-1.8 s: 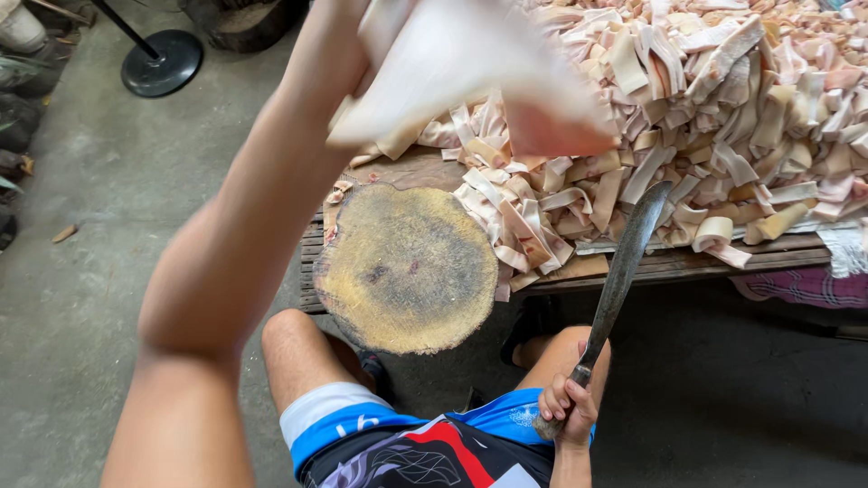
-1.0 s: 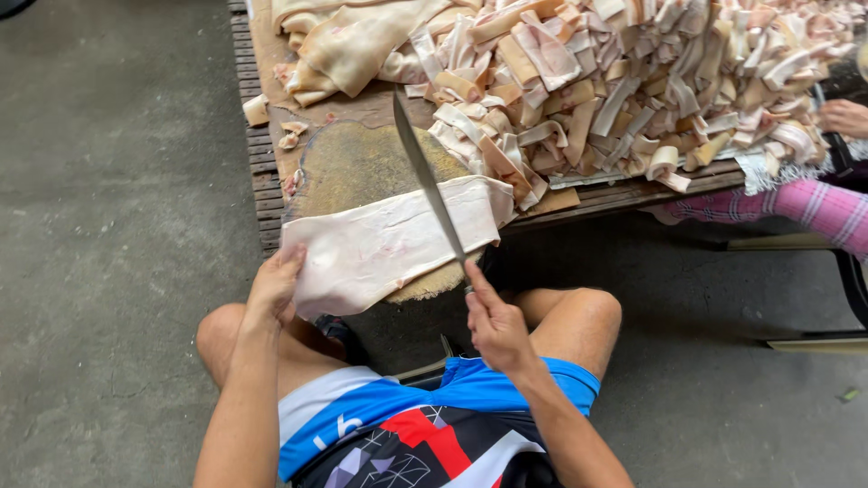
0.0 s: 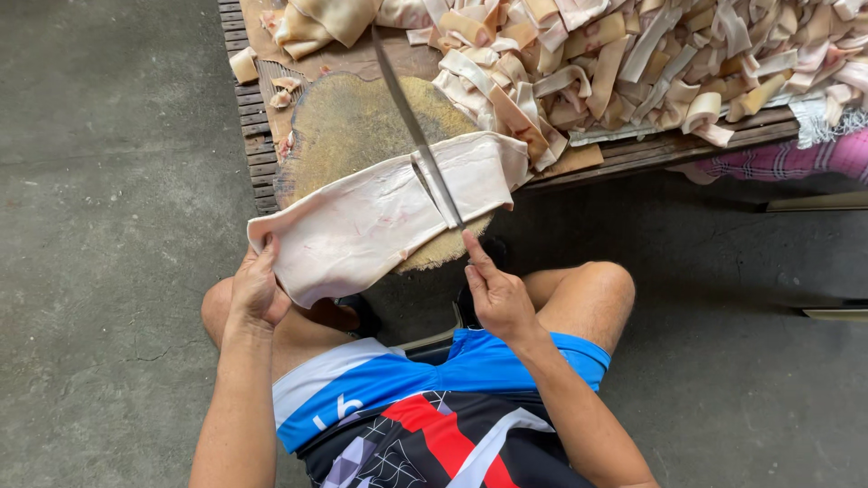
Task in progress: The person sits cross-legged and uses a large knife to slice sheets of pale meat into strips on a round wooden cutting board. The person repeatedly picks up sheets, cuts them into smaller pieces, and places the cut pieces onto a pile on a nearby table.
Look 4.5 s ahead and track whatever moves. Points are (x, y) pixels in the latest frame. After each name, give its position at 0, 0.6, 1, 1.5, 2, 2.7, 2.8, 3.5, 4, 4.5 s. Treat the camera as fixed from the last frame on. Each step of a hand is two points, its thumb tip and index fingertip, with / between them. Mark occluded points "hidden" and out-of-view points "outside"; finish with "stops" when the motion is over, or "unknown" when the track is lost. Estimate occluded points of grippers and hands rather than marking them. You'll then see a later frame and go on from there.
large knife with wooden handle: (434, 169) (418, 174) (453, 163) (395, 205) (481, 138) (449, 185) (453, 155) (429, 155) (406, 235) (457, 199)
pale sheet of pork skin: (382, 217) (383, 215) (342, 228) (338, 221) (352, 217) (342, 222) (343, 216) (353, 217) (304, 223) (378, 227)
bunch of pork skin strips: hidden hidden hidden hidden hidden (412, 173) (412, 173) (412, 173) (412, 173) (455, 169)
left hand: (272, 236)/(279, 219) (270, 237)/(279, 220) (284, 220)/(293, 204) (277, 218)/(284, 199) (303, 200)/(312, 187) (298, 203)/(300, 186) (299, 201)/(301, 185) (316, 203)/(314, 185) (270, 217)/(263, 200) (338, 244)/(334, 239)
right hand: (468, 269)/(470, 232) (460, 295)/(459, 261) (477, 254)/(477, 213) (437, 291)/(430, 254) (505, 268)/(516, 219) (474, 269)/(478, 229) (479, 279)/(485, 235) (455, 311)/(459, 283) (457, 313)/(452, 275) (487, 281)/(487, 239)

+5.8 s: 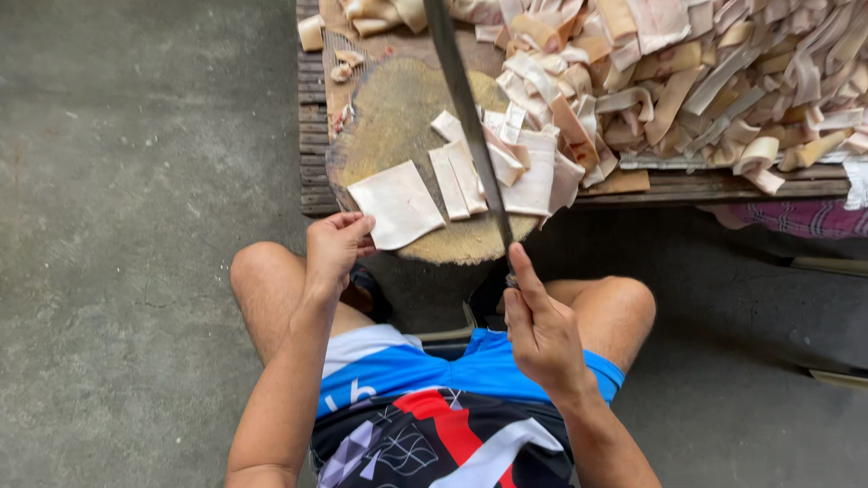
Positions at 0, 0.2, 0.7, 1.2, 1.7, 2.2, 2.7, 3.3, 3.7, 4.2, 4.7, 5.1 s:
large knife with wooden handle: (483, 163) (491, 170) (469, 221) (493, 183) (460, 168) (437, 190) (429, 213) (650, 199) (599, 198) (565, 193) (578, 200) (638, 198)
pale sheet of pork skin: (397, 206) (397, 216) (416, 239) (403, 226) (400, 208) (393, 214) (393, 214) hidden hidden hidden hidden hidden
bunch of pork skin strips: (471, 163) (471, 163) (471, 163) (471, 163) (471, 163) (471, 163) (471, 163) (521, 188) (522, 190) (510, 186) outside hidden
left hand: (369, 222)/(369, 223) (391, 241)/(391, 246) (408, 228)/(386, 210) (370, 210)/(365, 208) (372, 198)/(372, 194) (337, 208)/(334, 194) (361, 228)/(358, 213) (523, 200)/(529, 154) (431, 218)/(503, 162) (461, 189)/(465, 181) (619, 30)/outside (522, 186)/(487, 157)
right hand: (509, 301)/(518, 254) (513, 324)/(531, 275) (481, 301)/(496, 260) (496, 334)/(516, 297) (493, 304)/(499, 259) (479, 301)/(481, 258) (467, 303)/(470, 263) (628, 293)/(647, 257) (592, 291)/(612, 249) (560, 281)/(578, 240) (572, 275)/(590, 240) (619, 266)/(635, 240)

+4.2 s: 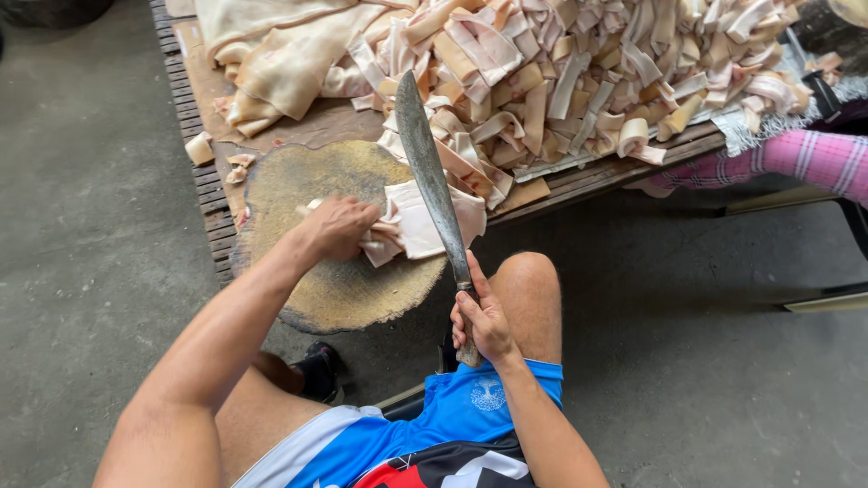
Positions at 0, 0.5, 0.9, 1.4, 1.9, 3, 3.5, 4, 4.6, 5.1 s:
large knife with wooden handle: (442, 217) (462, 218) (512, 202) (485, 228) (386, 219) (366, 248) (357, 242) (360, 243) (366, 248) (332, 233)
short piece of pork skin: (423, 221) (423, 221) (425, 217) (371, 263) (322, 283) (303, 289) (302, 288) (305, 289) (308, 285) (311, 283)
bunch of pork skin strips: (369, 230) (420, 42) hidden hidden hidden hidden hidden hidden hidden hidden
left hand: (360, 235)/(362, 227) (430, 71)/(412, 38) (414, 218)/(378, 200) (322, 261)/(313, 248) (270, 302)/(273, 292) (255, 294)/(256, 287) (255, 294)/(256, 288) (257, 294)/(259, 287) stops
right hand: (460, 298)/(470, 255) (474, 288)/(486, 251) (512, 269)/(525, 240) (498, 313)/(509, 273) (436, 355)/(438, 309) (413, 318)/(407, 280) (366, 290)/(363, 276) (390, 331)/(382, 327) (411, 320)/(415, 275) (400, 340)/(397, 292)

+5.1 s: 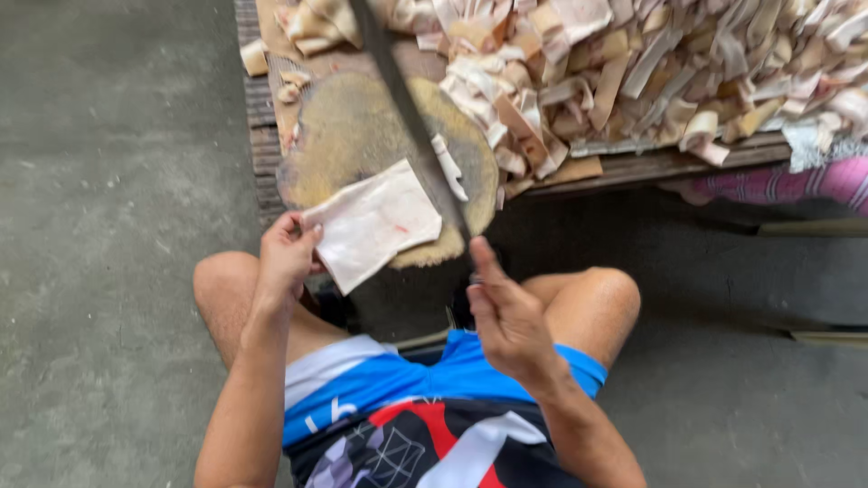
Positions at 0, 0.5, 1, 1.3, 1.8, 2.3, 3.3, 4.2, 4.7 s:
large knife with wooden handle: (433, 169) (431, 183) (399, 218) (440, 171) (406, 206) (377, 231) (511, 171) (557, 166) (650, 108)
bunch of pork skin strips: hidden hidden (411, 187) (411, 187) (411, 187) (411, 187) (437, 177) (482, 58) outside
left hand: (318, 225)/(317, 220) (327, 221)/(325, 217) (326, 216)/(324, 212) (333, 211)/(327, 205) (335, 213)/(332, 206) (337, 211)/(337, 209) (379, 218)/(431, 185) (468, 142)/(464, 134) outside
right hand: (474, 295)/(484, 245) (465, 273)/(465, 232) (435, 298)/(432, 260) (471, 282)/(477, 234) (450, 289)/(448, 248) (423, 299)/(419, 260) (510, 267)/(528, 225) (561, 260)/(576, 226) (610, 221)/(640, 190)

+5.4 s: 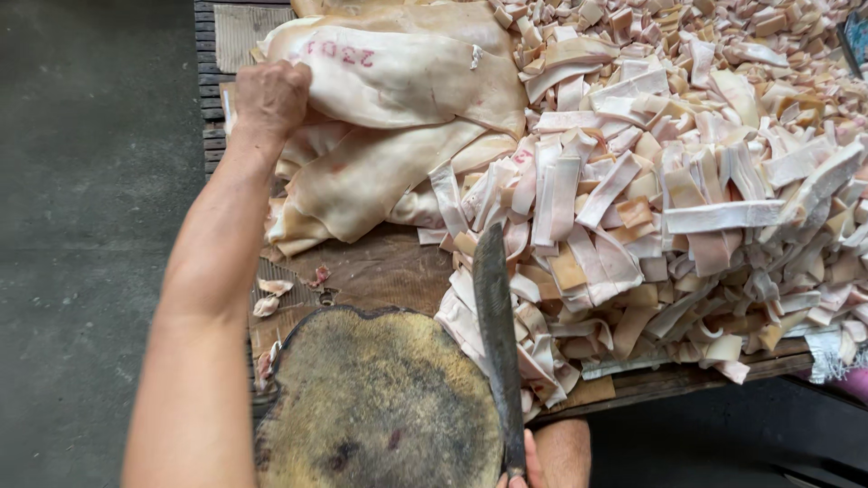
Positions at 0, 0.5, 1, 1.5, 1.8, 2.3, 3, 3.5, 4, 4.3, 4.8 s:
large knife with wooden handle: (505, 373) (566, 406) (665, 480) (430, 411) (477, 438) (449, 428) (440, 444) (437, 481) (542, 478) (418, 451) outside
long pork skin sheet with red stamp: (387, 77) (467, 358) (584, 449) (388, 459) (394, 451) (396, 466) (386, 462) outside outside outside (359, 486)
left hand: (296, 94)/(296, 87) (420, 230)/(462, 205) (499, 321)/(535, 279) (219, 462)/(263, 435) (273, 442)/(274, 416) (255, 446)/(258, 430) (249, 464)/(250, 442) (253, 466)/(254, 444) (288, 436)/(292, 418) (285, 447)/(286, 427) (306, 426)/(307, 408)
right hand: (518, 469)/(537, 430) outside/(586, 455) outside outside/(479, 470) outside outside/(488, 486) outside outside outside outside outside

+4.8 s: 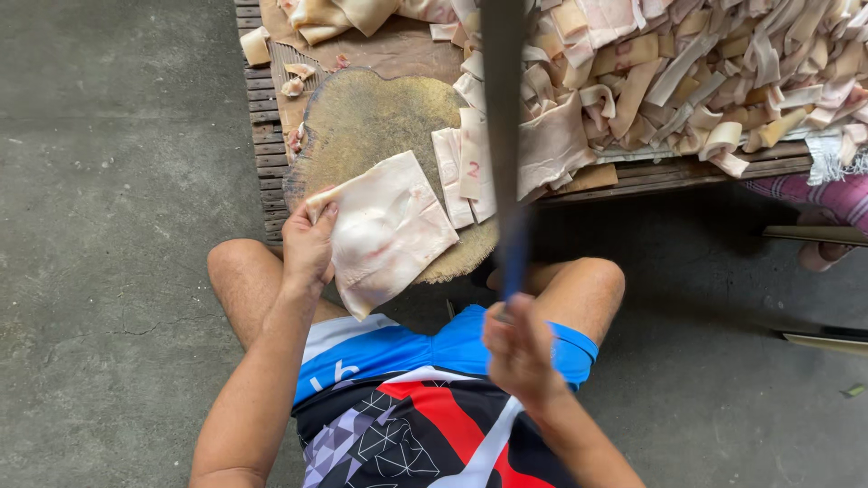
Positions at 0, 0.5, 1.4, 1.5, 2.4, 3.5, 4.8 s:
large knife with wooden handle: (507, 176) (520, 169) (460, 178) (442, 187) (425, 218) (494, 181) (538, 218)
left hand: (337, 205)/(338, 192) (345, 200)/(344, 189) (326, 215)/(318, 203) (327, 211)/(318, 200) (341, 224)/(335, 201) (351, 227)/(350, 216) (403, 207)/(455, 177)
right hand: (493, 325)/(523, 299) (520, 311)/(544, 268) (493, 299)/(500, 256) (483, 303)/(486, 269) (460, 310)/(456, 276) (509, 321)/(529, 278) (541, 301)/(547, 259)

